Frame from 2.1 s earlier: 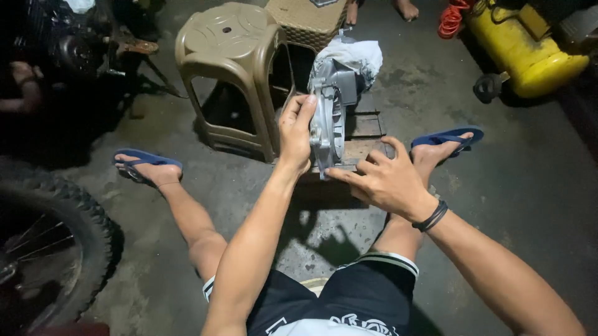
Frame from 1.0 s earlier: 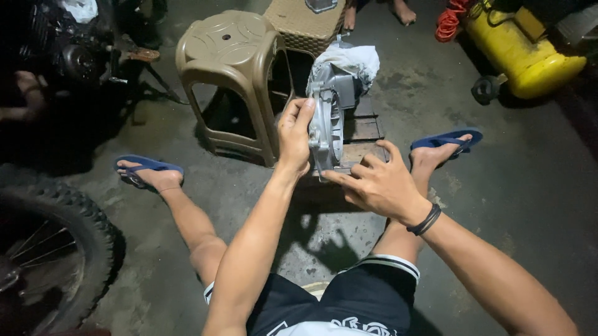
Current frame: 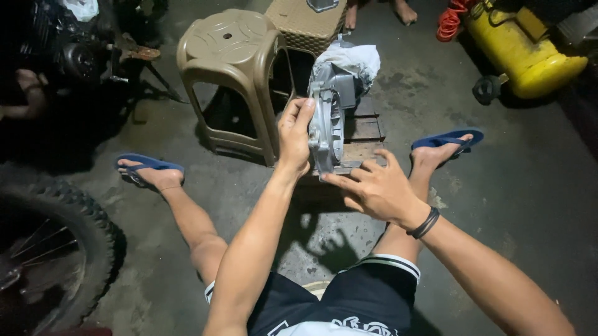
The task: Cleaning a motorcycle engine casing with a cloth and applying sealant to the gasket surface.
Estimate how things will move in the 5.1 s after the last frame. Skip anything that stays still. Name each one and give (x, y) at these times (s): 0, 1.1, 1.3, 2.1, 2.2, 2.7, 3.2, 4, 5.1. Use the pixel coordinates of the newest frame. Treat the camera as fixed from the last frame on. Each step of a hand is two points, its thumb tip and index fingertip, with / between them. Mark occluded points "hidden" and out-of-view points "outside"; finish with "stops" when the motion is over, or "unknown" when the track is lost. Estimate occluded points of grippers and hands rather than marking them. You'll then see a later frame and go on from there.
right hand: (347, 193)/(326, 173) (348, 195)/(328, 174) (347, 193)/(325, 172) (347, 180)/(325, 160) (348, 186)/(326, 167) (343, 195)/(324, 177) (345, 192)/(327, 174) (345, 194)/(326, 172) (350, 184)/(325, 168)

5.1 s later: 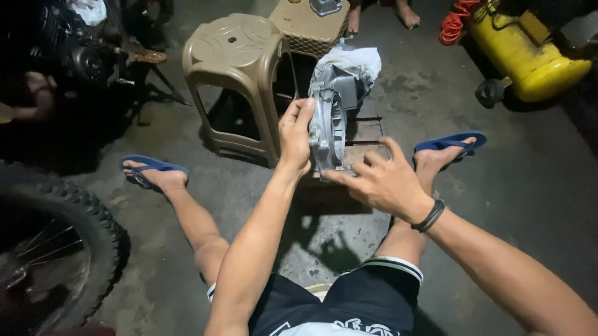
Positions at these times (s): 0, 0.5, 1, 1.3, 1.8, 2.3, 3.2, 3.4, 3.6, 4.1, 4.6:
right hand: (352, 185)/(328, 169) (354, 175)/(330, 156) (357, 185)/(333, 170) (352, 194)/(329, 174) (352, 190)/(330, 172) (354, 169)/(332, 153) (356, 187)/(333, 173) (357, 178)/(332, 163) (356, 174)/(333, 161) (355, 186)/(329, 173) (357, 174)/(336, 156)

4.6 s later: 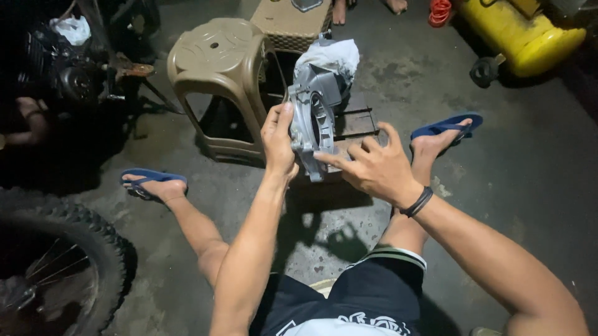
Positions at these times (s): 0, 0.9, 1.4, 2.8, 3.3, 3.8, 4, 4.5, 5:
silver metal engine casing: (317, 105) (313, 105) (313, 104) (308, 121) (313, 118) (312, 110) (311, 111) stops
stained white cloth: (331, 56) (331, 56) (331, 56) (331, 56) (314, 81) (403, 78) (450, 104) (413, 154) (391, 161)
left hand: (288, 106)/(293, 111) (288, 104)/(294, 113) (289, 105)/(293, 110) (279, 159)/(284, 156) (293, 168)/(295, 163) (289, 169)/(292, 164) (288, 170)/(292, 166) (281, 169)/(287, 165) (285, 171)/(292, 167)
right hand: (343, 166)/(319, 150) (339, 171)/(313, 158) (338, 185)/(313, 172) (366, 158)/(374, 129) (330, 94)/(328, 84) (452, 93)/(454, 96) (487, 108)/(491, 103) (439, 133)/(443, 132) (398, 142)/(408, 144)

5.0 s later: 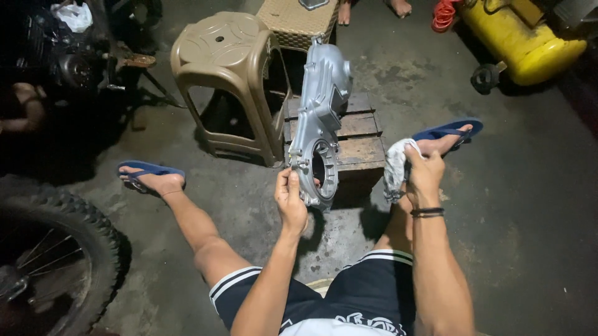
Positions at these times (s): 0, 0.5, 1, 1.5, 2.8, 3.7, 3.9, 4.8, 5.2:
silver metal engine casing: (320, 119) (319, 124) (336, 102) (347, 119) (352, 111) stops
stained white cloth: (398, 168) (339, 122) (400, 107) (382, 98) (415, 143) (412, 160) (404, 155) (386, 146) (396, 110)
left hand: (291, 174)/(298, 170) (291, 178)/(299, 174) (305, 161)/(313, 160) (324, 171)/(327, 170) (359, 180)/(357, 159) (364, 169)/(365, 157) stops
right hand: (403, 148)/(413, 151) (331, 128)/(335, 117) (345, 92)/(347, 87) (351, 109)/(347, 103) (412, 165)/(424, 155) (426, 173)/(430, 169) (410, 169)/(414, 169) (385, 170)/(386, 169) (392, 159)/(412, 118)

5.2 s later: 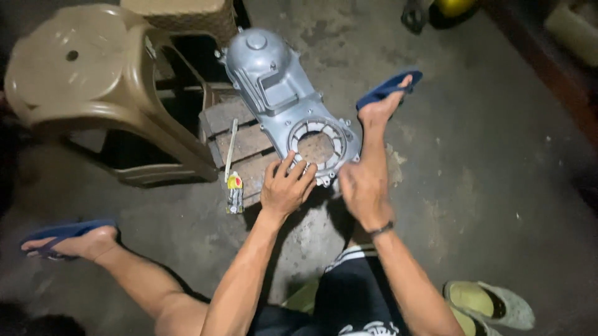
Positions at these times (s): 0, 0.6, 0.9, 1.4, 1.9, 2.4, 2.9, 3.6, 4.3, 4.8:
stained white cloth: (340, 185) (344, 183) (341, 183) (338, 186) (337, 191) (350, 188) (343, 188) (347, 182) (363, 175) (379, 162)
right hand: (347, 170)/(359, 117) (347, 175)/(348, 174) (348, 173)/(351, 171) (340, 175)/(340, 175) (339, 179)/(336, 176) (353, 177)/(361, 165) (336, 180)/(336, 177) (354, 168)/(358, 171) (376, 166)/(379, 170) (358, 161)/(359, 160)

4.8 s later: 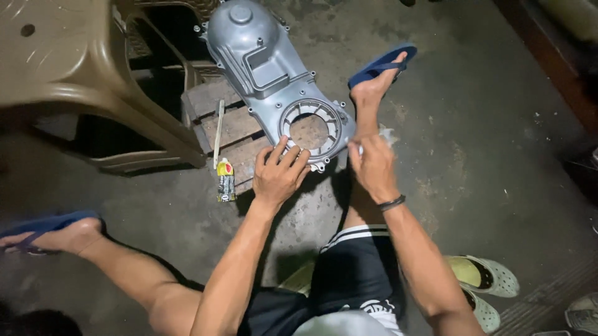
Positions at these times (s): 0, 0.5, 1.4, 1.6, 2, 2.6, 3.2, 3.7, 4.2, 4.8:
stained white cloth: (374, 144) (354, 156) (356, 159) (354, 144) (358, 147) (353, 149) (359, 134) (355, 142) (357, 140) (354, 148)
right hand: (351, 143)/(352, 143) (352, 140)/(357, 138) (339, 155)/(343, 155) (347, 134)/(352, 136) (353, 135)/(358, 142) (354, 132)/(361, 139) (355, 125)/(359, 132) (348, 136)/(354, 140) (350, 132)/(352, 134) (351, 134)/(360, 143)

